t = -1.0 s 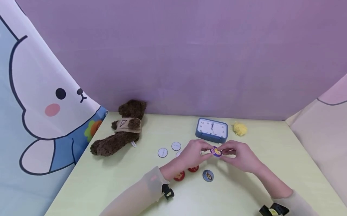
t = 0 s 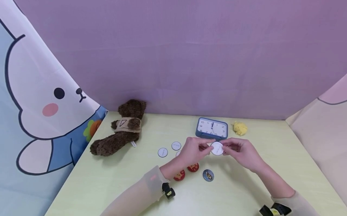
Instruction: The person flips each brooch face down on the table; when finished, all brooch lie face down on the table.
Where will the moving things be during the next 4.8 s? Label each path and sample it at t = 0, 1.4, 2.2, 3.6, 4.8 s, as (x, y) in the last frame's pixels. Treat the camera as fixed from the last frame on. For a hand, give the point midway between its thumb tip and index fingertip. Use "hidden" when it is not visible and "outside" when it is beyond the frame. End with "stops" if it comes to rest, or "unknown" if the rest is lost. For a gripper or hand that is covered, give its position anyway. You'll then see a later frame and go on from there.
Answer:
purple round brooch with white back: (217, 148) (217, 155) (215, 160) stops
left hand: (213, 145) (214, 155) (212, 160) (188, 159) (177, 175)
right hand: (221, 147) (217, 158) (216, 162) (204, 160) (180, 177)

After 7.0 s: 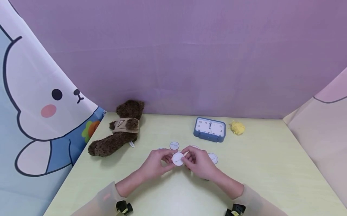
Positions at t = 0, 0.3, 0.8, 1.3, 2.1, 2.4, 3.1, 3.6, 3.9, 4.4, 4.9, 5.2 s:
red star brooch with white back: (178, 159) (178, 161) (176, 166) (176, 171) (175, 172) stops
red star brooch with white back: hidden hidden hidden hidden hidden hidden (191, 163) (191, 164) (191, 164) (191, 161) (193, 156) (194, 155)
left hand: (175, 160) (175, 162) (175, 167) (175, 172) (174, 174) (173, 172) (189, 164) (189, 166) (190, 166) (190, 163) (191, 157) (190, 157)
right hand: (180, 158) (179, 162) (177, 168) (175, 173) (175, 174) (178, 172) (193, 164) (192, 167) (192, 167) (193, 163) (197, 158) (197, 156)

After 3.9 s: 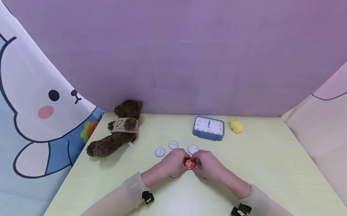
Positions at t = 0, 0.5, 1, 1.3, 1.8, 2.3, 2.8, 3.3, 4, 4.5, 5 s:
red star brooch with white back: (190, 163) (190, 160) (192, 155) (192, 154) (193, 154) (193, 156) (192, 157) (192, 160) (191, 163) stops
left hand: (189, 165) (189, 162) (190, 157) (189, 156) (190, 156) (189, 153) (190, 157) (190, 162) (188, 166) (187, 168) (196, 169)
right hand: (191, 166) (192, 162) (195, 157) (196, 155) (197, 155) (196, 155) (195, 155) (194, 161) (191, 164) (191, 166) (202, 166)

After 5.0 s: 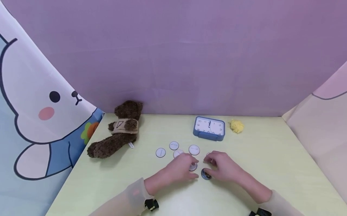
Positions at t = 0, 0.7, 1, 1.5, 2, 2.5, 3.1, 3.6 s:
blue round brooch with white back: (206, 174) (207, 174) (206, 174) (207, 173) (207, 165) (207, 163) (207, 166) (207, 169)
left hand: (197, 170) (202, 177) (202, 177) (205, 174) (205, 164) (204, 160) (206, 168) (205, 173)
right hand: (203, 166) (208, 175) (208, 176) (208, 175) (209, 167) (209, 164) (209, 164) (208, 170)

